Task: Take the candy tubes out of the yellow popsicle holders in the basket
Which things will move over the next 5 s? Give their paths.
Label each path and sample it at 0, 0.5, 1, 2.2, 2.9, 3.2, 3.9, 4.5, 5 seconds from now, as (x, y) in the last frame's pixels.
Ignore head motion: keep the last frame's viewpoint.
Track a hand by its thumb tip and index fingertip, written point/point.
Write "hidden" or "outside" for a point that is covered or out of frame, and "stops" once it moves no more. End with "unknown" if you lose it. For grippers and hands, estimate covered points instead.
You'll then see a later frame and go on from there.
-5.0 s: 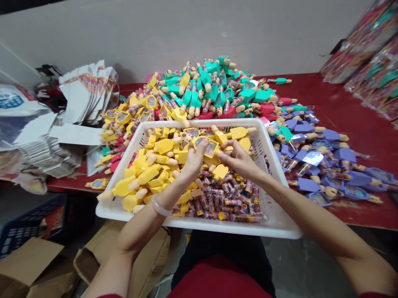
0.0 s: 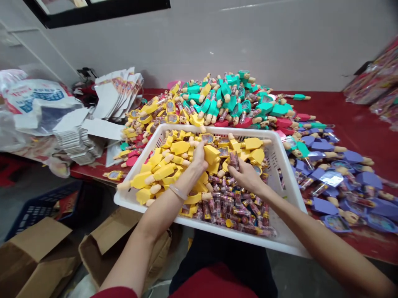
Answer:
yellow popsicle holder: hidden hidden hidden hidden (220, 147) (223, 151) stops
clear candy tube: (234, 161) (227, 166) (230, 168) hidden hidden hidden hidden hidden hidden
left hand: (208, 139)/(210, 143) (202, 140)/(208, 146) (205, 142)/(209, 148) (217, 120)/(212, 120) (214, 136)/(213, 139) (214, 142)/(214, 145) (215, 144)/(214, 146) (217, 143)/(215, 147) (221, 138)/(221, 143)
right hand: (229, 167)/(229, 167) (231, 167)/(226, 159) (228, 170)/(226, 164) (244, 146)/(239, 153) (224, 163)/(225, 158) (228, 166)/(231, 162) (229, 168)/(231, 163) (226, 168)/(234, 177) (233, 163)/(234, 160)

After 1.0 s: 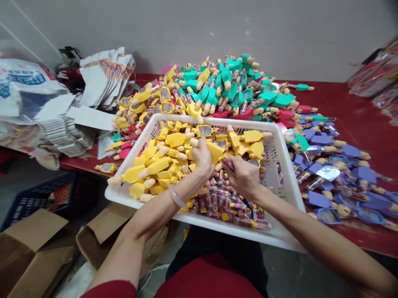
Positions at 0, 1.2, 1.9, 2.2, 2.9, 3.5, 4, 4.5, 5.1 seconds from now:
yellow popsicle holder: hidden hidden (218, 140) (221, 145) (222, 145) (222, 147) (221, 148) (221, 152) (225, 158)
clear candy tube: hidden hidden (226, 154) (228, 157) (229, 158) (229, 162) (232, 155) hidden hidden
left hand: (203, 134)/(206, 141) (216, 110)/(210, 110) (212, 128)/(211, 132) (212, 134)/(212, 138) (213, 136)/(212, 139) (215, 136)/(213, 140) (220, 130)/(219, 135) (216, 133)/(218, 140) (221, 143)/(222, 147)
right hand: (226, 165)/(224, 158) (244, 139)/(238, 147) (222, 157)/(223, 152) (226, 160)/(229, 156) (226, 162)/(229, 157) (224, 163)/(232, 172) (231, 157)/(232, 153) (233, 161)/(235, 161) (237, 168)/(236, 168)

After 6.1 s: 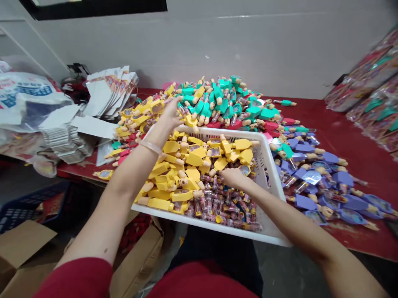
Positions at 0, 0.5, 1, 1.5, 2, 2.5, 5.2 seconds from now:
yellow popsicle holder: hidden hidden (220, 164) (212, 178) (215, 184) (212, 175) hidden
left hand: (191, 102)/(190, 105) (224, 168)/(220, 158) (224, 171)/(221, 162) (220, 178)/(214, 185) (208, 185)/(217, 179) (217, 184)/(214, 183) unknown
right hand: (224, 178)/(222, 177) (230, 175)/(229, 173) (229, 165)/(229, 164) (222, 177)/(224, 177) (222, 192)/(222, 191) (222, 172)/(220, 171) (220, 168)/(222, 167)

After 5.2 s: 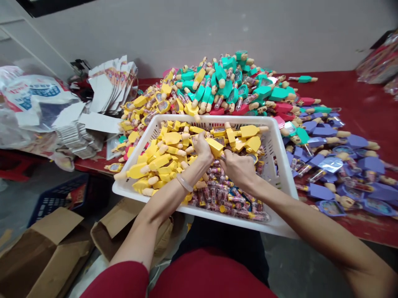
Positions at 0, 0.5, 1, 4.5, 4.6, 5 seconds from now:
yellow popsicle holder: hidden (212, 146) (163, 86) hidden hidden hidden
yellow popsicle holder: hidden hidden hidden (200, 142) (200, 142) (213, 140)
right hand: (223, 159)/(226, 158) (216, 153)/(220, 164) (221, 147)/(223, 144) (223, 170)/(216, 161) (223, 169)/(219, 164) (225, 157)/(224, 150)

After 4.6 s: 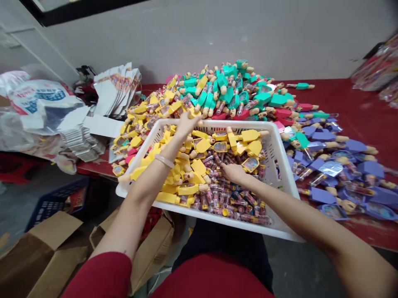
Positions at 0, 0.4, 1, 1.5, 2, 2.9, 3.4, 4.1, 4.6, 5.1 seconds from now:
yellow popsicle holder: (203, 146) (215, 143) (223, 161) (220, 158) (234, 195) (233, 202) (215, 159) (173, 103) hidden hidden
clear candy tube: hidden hidden (235, 161) (233, 163) (248, 200) (240, 178) (235, 164) hidden hidden hidden
left hand: (201, 111)/(197, 112) (216, 151)/(213, 136) (221, 168)/(222, 160) (228, 166)/(223, 162) (231, 200)/(231, 192) (228, 204)/(231, 197) (208, 157)/(215, 149) (170, 105)/(167, 92) (245, 131)/(245, 120) (227, 178)/(231, 165)
right hand: (224, 172)/(220, 166) (226, 160)/(226, 153) (231, 163)/(233, 162) (231, 165)/(233, 165) (247, 203)/(245, 200) (237, 209)/(241, 211) (234, 172)/(237, 167) (242, 155)/(241, 153) (270, 140)/(272, 131) (279, 138)/(281, 133)

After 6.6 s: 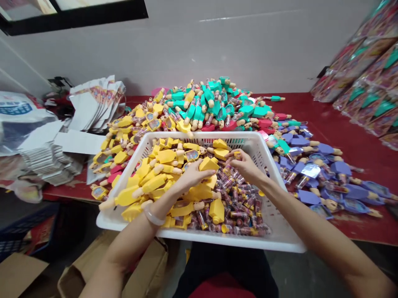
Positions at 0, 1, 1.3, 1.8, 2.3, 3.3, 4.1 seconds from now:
yellow popsicle holder: (208, 166) (209, 174) (208, 185) (208, 184) (209, 183) hidden hidden
yellow popsicle holder: hidden hidden hidden hidden hidden (213, 162) (218, 195)
clear candy tube: (233, 155) (230, 175) (229, 188) (229, 188) (228, 188) hidden hidden
left hand: (218, 172)/(213, 168) (218, 182)/(208, 177) (217, 190)/(211, 186) unknown
right hand: (228, 164)/(229, 156) (222, 176)/(219, 171) (224, 184)/(216, 177) unknown

